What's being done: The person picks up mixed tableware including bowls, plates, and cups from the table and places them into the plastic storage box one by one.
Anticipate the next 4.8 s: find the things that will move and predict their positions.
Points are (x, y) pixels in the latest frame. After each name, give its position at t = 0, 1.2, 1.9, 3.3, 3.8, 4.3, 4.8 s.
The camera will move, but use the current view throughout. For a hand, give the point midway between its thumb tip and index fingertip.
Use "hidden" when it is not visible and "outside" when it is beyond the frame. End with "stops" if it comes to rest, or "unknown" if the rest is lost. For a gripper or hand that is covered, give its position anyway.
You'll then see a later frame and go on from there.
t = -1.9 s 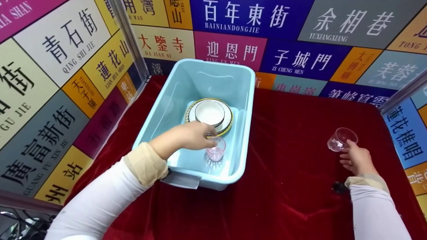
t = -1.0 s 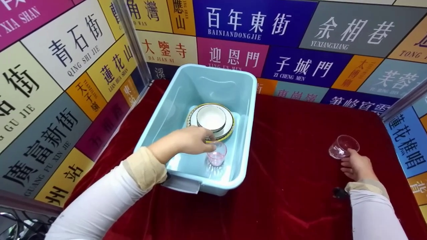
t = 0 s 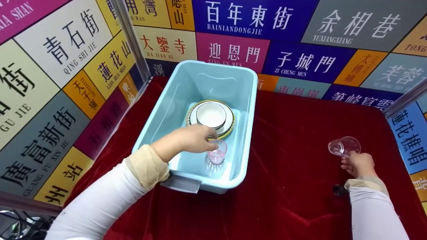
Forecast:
clear plastic cup: (344, 147) (345, 152) (338, 152) (300, 159) (285, 160) (271, 162) (268, 162)
left hand: (221, 140) (221, 138) (224, 134) (245, 135) (257, 140) (269, 146) (269, 151)
right hand: (350, 152) (352, 158) (349, 157) (317, 164) (304, 166) (290, 168) (286, 168)

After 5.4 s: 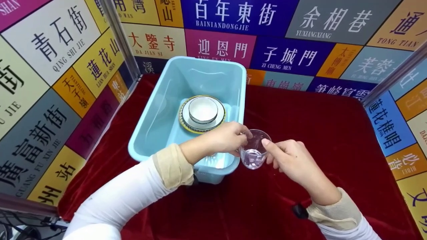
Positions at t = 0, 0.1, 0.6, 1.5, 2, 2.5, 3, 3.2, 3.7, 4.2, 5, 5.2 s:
clear plastic cup: (255, 149) (254, 148) (241, 134) (216, 115) (211, 121) (212, 127) (210, 133) (209, 136) (209, 139) stops
left hand: (252, 136) (251, 135) (238, 121) (217, 104) (213, 109) (214, 117) (213, 123) (213, 124) (213, 126) stops
right hand: (269, 149) (269, 148) (278, 153) (289, 164) (294, 176) (299, 180) (301, 181) (302, 181) (302, 182) (302, 183) (294, 180) (292, 177)

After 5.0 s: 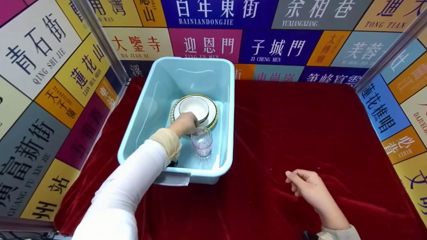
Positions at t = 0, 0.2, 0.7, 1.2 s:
left hand: (202, 130) (204, 127) (207, 117) unknown

